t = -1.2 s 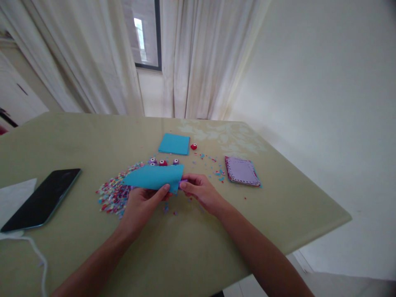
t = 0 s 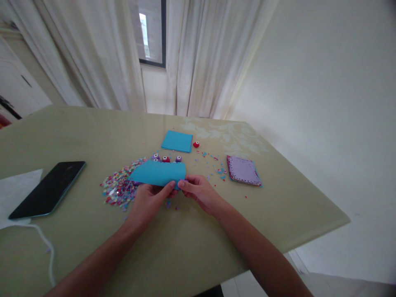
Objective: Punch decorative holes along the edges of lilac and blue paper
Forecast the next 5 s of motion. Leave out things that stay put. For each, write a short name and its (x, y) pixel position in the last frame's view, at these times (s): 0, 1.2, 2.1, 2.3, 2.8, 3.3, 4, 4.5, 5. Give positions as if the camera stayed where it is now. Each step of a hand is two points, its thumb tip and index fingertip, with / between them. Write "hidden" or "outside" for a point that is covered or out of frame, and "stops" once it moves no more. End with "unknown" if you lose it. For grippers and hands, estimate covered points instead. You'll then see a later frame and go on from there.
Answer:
blue paper sheet with punched edges: (159, 172) (160, 172) (144, 161) (149, 155) (153, 165) (158, 168) (160, 170) (157, 170) (147, 153)
purple mini craft punch: (181, 183) (180, 183) (201, 169) stops
red mini craft punch: hidden hidden (173, 180) (181, 182) (180, 181) (179, 181) (181, 183) (179, 183) (197, 171)
left hand: (178, 182)/(176, 188) (177, 181)/(174, 191) (165, 173)/(163, 175) (164, 173)/(160, 180) (170, 178)/(167, 186) (175, 181)/(171, 188) (177, 181)/(174, 186) (175, 179)/(171, 185) (156, 171)/(152, 177)
right hand: (176, 183)/(178, 188) (174, 184)/(176, 187) (174, 187)/(173, 178) (179, 186)/(178, 177) (172, 190)/(175, 178) (178, 179)/(180, 184) (175, 181)/(181, 187) (173, 184)/(178, 184) (196, 174)/(192, 166)

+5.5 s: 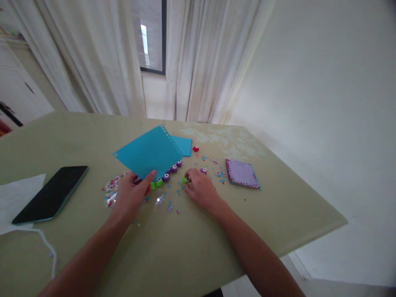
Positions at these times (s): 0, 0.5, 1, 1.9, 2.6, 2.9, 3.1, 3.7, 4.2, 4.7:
blue paper sheet with punched edges: (149, 153) (157, 162) (156, 161) (162, 165) (164, 166) (164, 167) (163, 167) (153, 162) (121, 155) (134, 157)
green mini craft punch: (185, 179) (182, 184) (183, 183) (182, 183) (182, 184) (181, 184) (181, 185) (189, 178) (192, 176) (195, 175)
purple mini craft punch: (166, 177) (166, 177) (166, 177) (166, 177) (166, 177) (166, 177) (166, 177) (166, 177) (166, 177) (177, 183)
left hand: (157, 172)/(150, 181) (170, 181)/(163, 195) (170, 181)/(164, 193) (176, 185)/(172, 193) (178, 185)/(174, 193) (177, 185)/(174, 193) (179, 185)/(175, 197) (169, 180)/(165, 195) (149, 168)/(149, 179) (157, 172)/(156, 185)
right hand: (186, 184)/(184, 177) (175, 193)/(182, 182) (176, 192)/(183, 181) (180, 182)/(185, 189) (176, 186)/(185, 193) (175, 187)/(183, 193) (176, 185)/(184, 194) (189, 183)/(184, 174) (177, 182)/(169, 169) (176, 187)/(174, 183)

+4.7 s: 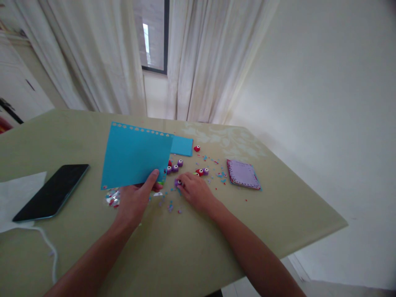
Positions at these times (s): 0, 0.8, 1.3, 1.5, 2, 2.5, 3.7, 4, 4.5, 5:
blue paper sheet with punched edges: (136, 156) (155, 162) (164, 166) (163, 166) (163, 166) (161, 168) (138, 159) (149, 164) (149, 164) (156, 166)
purple mini craft punch: (175, 168) hidden hidden hidden hidden hidden (181, 179) (183, 173) (182, 173) (182, 176)
left hand: (159, 171)/(158, 185) (171, 181)/(167, 194) (176, 186)/(171, 199) (178, 186)/(173, 200) (178, 186)/(175, 197) (176, 185)/(174, 196) (157, 171)/(158, 188) (163, 177)/(162, 194) (164, 178)/(162, 195) (167, 180)/(165, 196)
right hand: (177, 186)/(175, 183) (178, 185)/(186, 177) (182, 182)/(185, 181) (183, 180)/(186, 183) (181, 179)/(186, 184) (178, 182)/(182, 182) (183, 182)/(179, 179) (177, 178)/(180, 169) (173, 182)/(182, 171) (174, 183)/(183, 170)

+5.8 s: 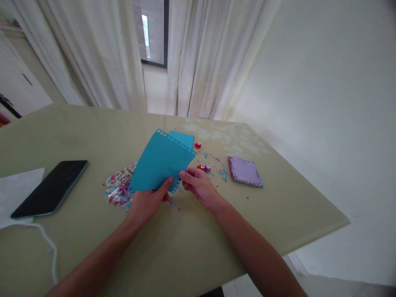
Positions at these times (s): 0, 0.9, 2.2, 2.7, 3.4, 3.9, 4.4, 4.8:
blue paper sheet with punched edges: (161, 161) (150, 157) (152, 158) (151, 157) (157, 161) stops
left hand: (172, 179)/(166, 196) (165, 173)/(162, 193) (165, 175)/(162, 194) (167, 175)/(163, 193) stops
right hand: (178, 172)/(184, 179) (183, 178)/(179, 169) (178, 169)/(183, 166) (173, 176)/(187, 167) (175, 172)/(187, 167) stops

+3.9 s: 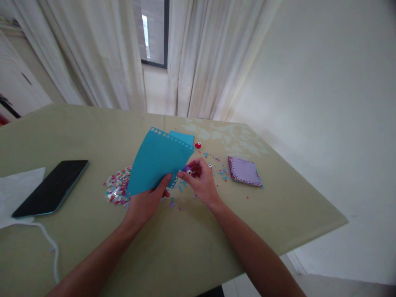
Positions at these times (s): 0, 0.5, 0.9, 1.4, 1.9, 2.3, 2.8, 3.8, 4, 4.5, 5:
right hand: (176, 172)/(188, 167) (176, 172)/(188, 167) (176, 173)/(187, 168) (175, 174)/(186, 169) (175, 175)/(186, 167) (176, 174)/(187, 166) (176, 175)/(188, 165) (183, 168)/(185, 173) (181, 169)/(186, 175) (180, 170)/(186, 177) (179, 169)/(184, 179)

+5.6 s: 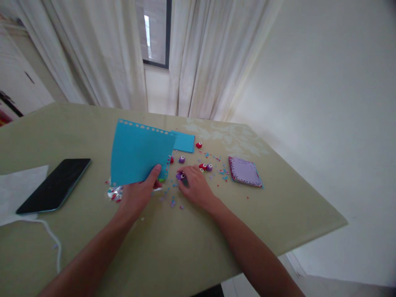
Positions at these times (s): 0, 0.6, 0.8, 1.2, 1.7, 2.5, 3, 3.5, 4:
blue paper sheet with punched edges: (141, 153) (132, 152) (139, 153) (158, 159) (158, 158) (157, 158) (157, 158) (158, 158) (163, 161)
green mini craft punch: (162, 180) (169, 183) (178, 176) (190, 166) stops
left hand: (159, 168)/(157, 184) (154, 165)/(153, 183) (159, 167)/(157, 187) (170, 176)/(163, 193) (170, 175)/(163, 191) (169, 174)/(163, 190) (169, 174)/(162, 191) (169, 175)/(163, 191) (172, 178)/(165, 195)
right hand: (181, 180)/(177, 173) (170, 186)/(169, 180) (176, 182)/(176, 170) (180, 171)/(187, 161) (177, 175)/(185, 164) (177, 176)/(183, 165) (179, 174)/(184, 163) (178, 175)/(184, 164) (185, 168)/(189, 164)

